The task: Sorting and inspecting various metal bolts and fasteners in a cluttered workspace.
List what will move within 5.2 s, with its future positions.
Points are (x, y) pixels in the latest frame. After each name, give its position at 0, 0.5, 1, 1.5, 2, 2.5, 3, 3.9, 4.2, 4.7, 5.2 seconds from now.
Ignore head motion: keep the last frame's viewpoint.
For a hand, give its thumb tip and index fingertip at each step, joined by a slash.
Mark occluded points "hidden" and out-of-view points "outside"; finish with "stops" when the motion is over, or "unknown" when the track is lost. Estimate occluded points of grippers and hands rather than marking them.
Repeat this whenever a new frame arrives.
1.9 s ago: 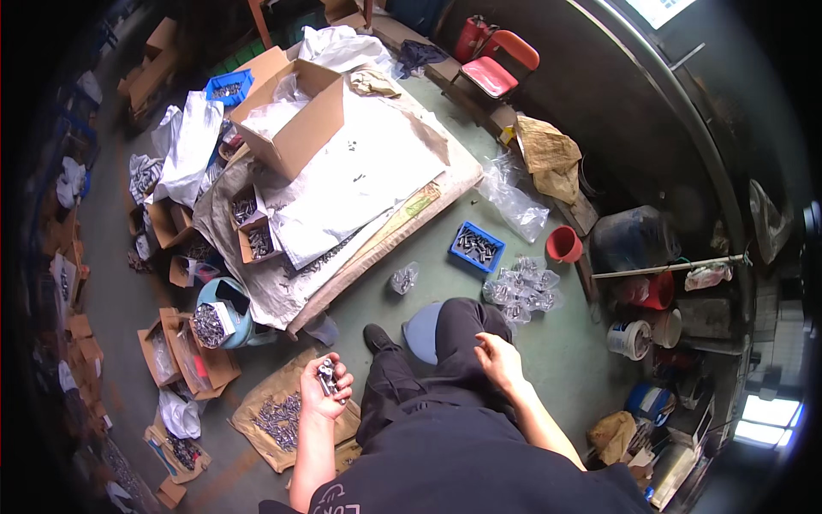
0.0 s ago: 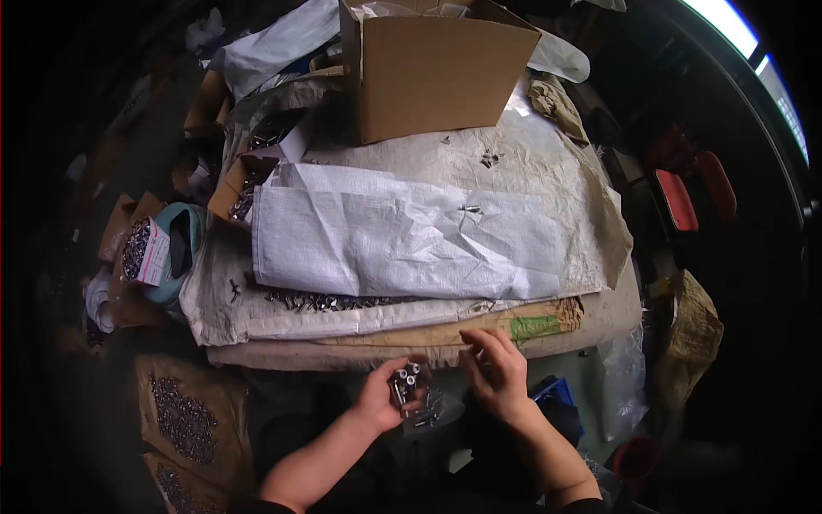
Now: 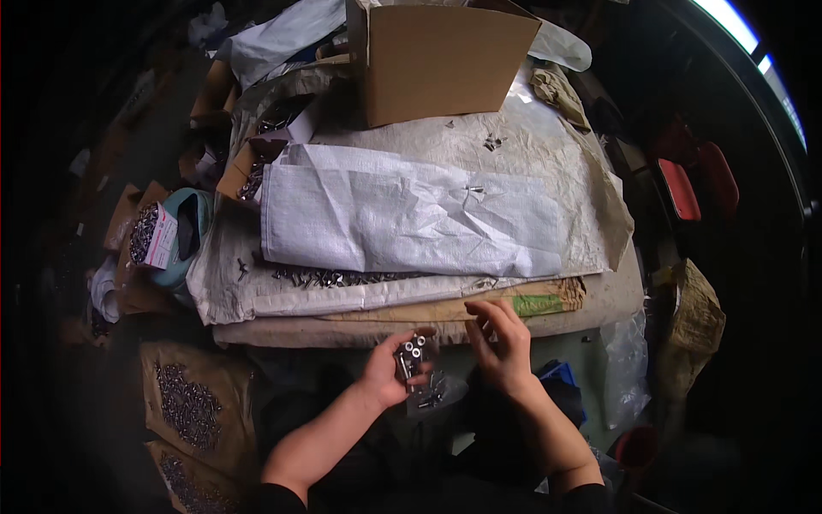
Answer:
handful of silver bolts: (411, 357) (405, 472) (407, 484) (406, 478) (402, 460) (406, 464) (394, 480) (395, 477) (398, 486) (400, 490) (386, 483)
left hand: (409, 337)/(430, 337) (403, 444)/(431, 451) (398, 459)/(426, 462) (395, 446)/(430, 451) (392, 436)/(415, 439) (395, 441)/(416, 443) (400, 466)/(408, 456) (413, 474)/(412, 450) (399, 465)/(408, 446) (394, 464)/(410, 448) (360, 451)/(403, 454)
right hand: (474, 325)/(473, 306) (435, 477)/(434, 451) (425, 499)/(427, 477) (422, 496)/(425, 472) (421, 477)/(427, 450) (419, 470)/(425, 457) (440, 462)/(439, 447) (434, 465)/(430, 451) (445, 463)/(439, 452) (418, 474)/(418, 463) (439, 465)/(437, 457)

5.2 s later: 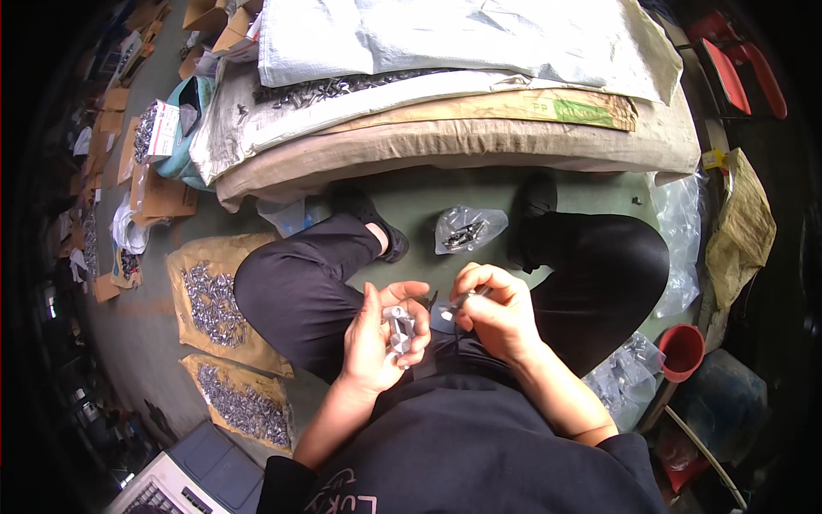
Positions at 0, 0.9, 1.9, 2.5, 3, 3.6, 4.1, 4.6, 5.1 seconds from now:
handful of silver bolts: (398, 330) (397, 330) (399, 323) (439, 310) (448, 296) (433, 318) (427, 318) (427, 329) (430, 329)
left hand: (365, 282)/(422, 288) (409, 309)/(419, 292) (404, 298)/(419, 280) (427, 281)/(454, 269) (428, 268)/(467, 250) (423, 284)/(464, 273) (420, 282)/(461, 276) (423, 290)/(460, 283) (428, 289)/(462, 282)
right hand: (467, 300)/(466, 288) (444, 308)/(440, 289) (437, 316)/(439, 294) (648, 288)/(645, 293) (711, 283)/(709, 271) (474, 303)/(475, 279) (487, 290)/(471, 284) (464, 304)/(466, 292) (466, 302)/(464, 286)

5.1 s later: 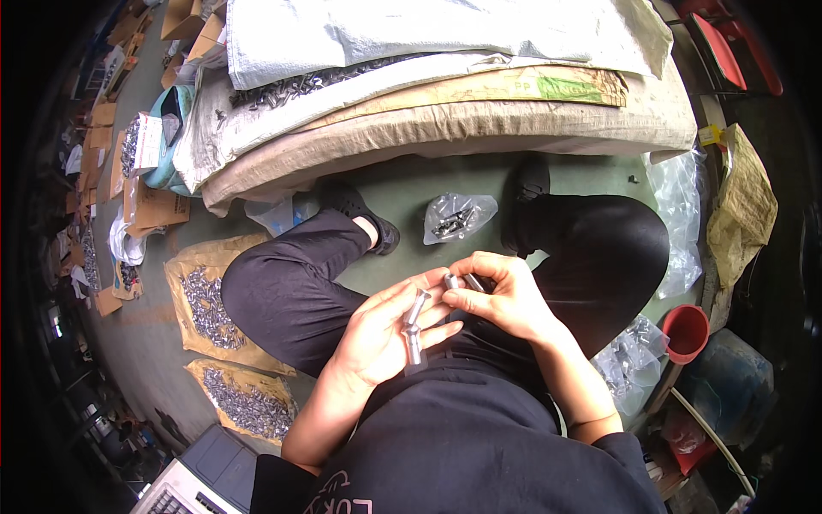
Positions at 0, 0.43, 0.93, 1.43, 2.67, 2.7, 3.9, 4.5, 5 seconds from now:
handful of silver bolts: (415, 325) (419, 317) (446, 308) (431, 303) (433, 287) (435, 287) hidden hidden hidden
small clear plastic bag of bolts: (459, 218) (459, 218) (459, 218) (459, 218) (459, 218) (459, 218) (449, 222) (445, 222) (442, 225)
left hand: (410, 284)/(446, 275) (422, 283)/(439, 264) (403, 251)/(463, 246) (429, 289)/(450, 243) (372, 271)/(360, 241) (373, 265)/(361, 237) (426, 218)/(418, 213) (412, 225)/(411, 216) (413, 220)/(404, 217)
right hand: (451, 295)/(449, 279) (728, 288)/(718, 261) (650, 238)/(643, 232) (572, 257)/(551, 247) (456, 249)/(421, 245) (459, 249)/(425, 245) (479, 226)/(509, 206) (473, 225)/(486, 234) (469, 220)/(482, 218)

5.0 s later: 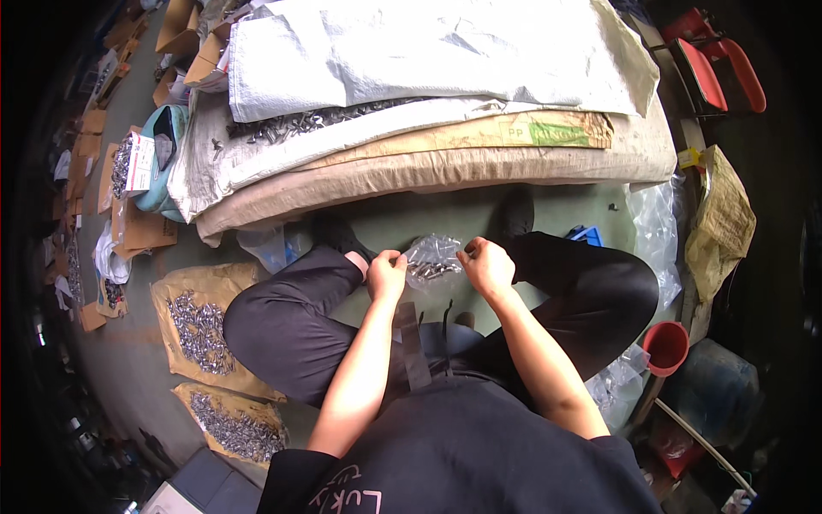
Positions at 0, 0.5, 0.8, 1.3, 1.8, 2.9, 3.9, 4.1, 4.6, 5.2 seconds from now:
white woven sack: (398, 54) (398, 54) (398, 54) (398, 54) (398, 54) (398, 54) (391, 97) (409, 105) (410, 115) (407, 113)
single silver bolt: hidden hidden hidden (420, 281) (425, 314) (223, 11) hidden hidden hidden hidden
left hand: (404, 256)/(395, 253) (413, 252)/(403, 252) (412, 254)/(400, 253) (407, 275)/(401, 265) (417, 317)/(423, 299) (211, 13)/(214, 15) (276, 227)/(277, 221) (315, 185)/(311, 169) (367, 82)/(370, 66) (427, 46)/(424, 36)
right hand: (459, 257)/(470, 254) (436, 264)/(435, 262) (431, 257)/(432, 257) (428, 288)/(434, 293) (435, 327)/(436, 320) (481, 229)/(477, 229) (443, 106)/(457, 87) (486, 174)/(497, 157) (508, 194)/(508, 163) (479, 237)/(478, 206)

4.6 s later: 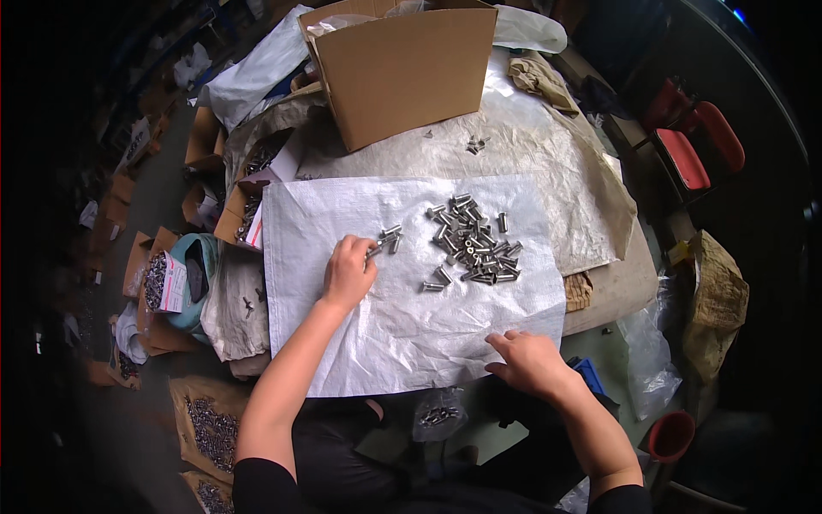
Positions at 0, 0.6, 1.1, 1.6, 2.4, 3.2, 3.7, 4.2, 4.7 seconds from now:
handful of silver bolts: hidden hidden hidden (460, 256) (429, 240) (398, 271) (408, 367) (403, 452) (413, 487)
left hand: (374, 264)/(377, 249) (424, 222)/(422, 211) (470, 240)/(471, 226) (470, 274)/(470, 241) (436, 241)/(434, 231) (390, 247)/(402, 242) (406, 345)/(417, 333) (397, 440)/(400, 425) (421, 482)/(423, 468)
right hand: (492, 369)/(494, 340) (468, 406)/(468, 380) (474, 404)/(469, 391) (469, 404)/(466, 392) (470, 403)/(467, 393) (470, 404)/(467, 393) (452, 362)/(448, 353) (425, 459)/(435, 446) (429, 494)/(423, 476)

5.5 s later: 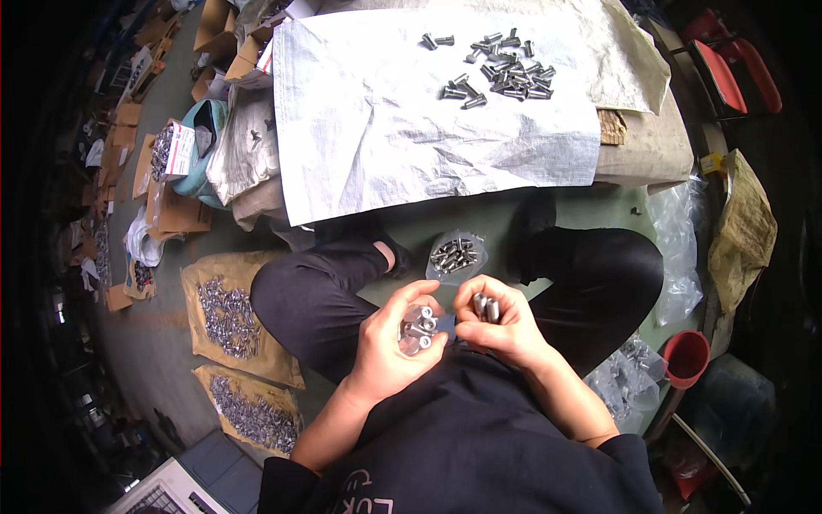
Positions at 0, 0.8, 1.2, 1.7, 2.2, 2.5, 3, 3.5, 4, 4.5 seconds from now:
handful of silver bolts: (419, 329) (432, 344) (435, 341) (434, 333) (423, 338) (424, 341) (421, 328) (428, 313) (427, 317) (420, 314)
left hand: (441, 333)/(436, 291) (444, 351)/(447, 297) (451, 350)/(438, 279) (455, 349)/(436, 282) (455, 342)/(460, 302) (434, 313)/(450, 301) (415, 298)/(432, 303) (413, 284)/(434, 285) (403, 283)/(428, 281) (398, 280)/(423, 282)
right hand: (460, 333)/(461, 307) (449, 342)/(442, 315) (444, 351)/(439, 316) (441, 343)/(437, 312) (443, 321)/(446, 318) (444, 308)/(446, 314) (457, 301)/(452, 303) (492, 289)/(478, 283) (497, 285)/(490, 274) (444, 340)/(442, 319)

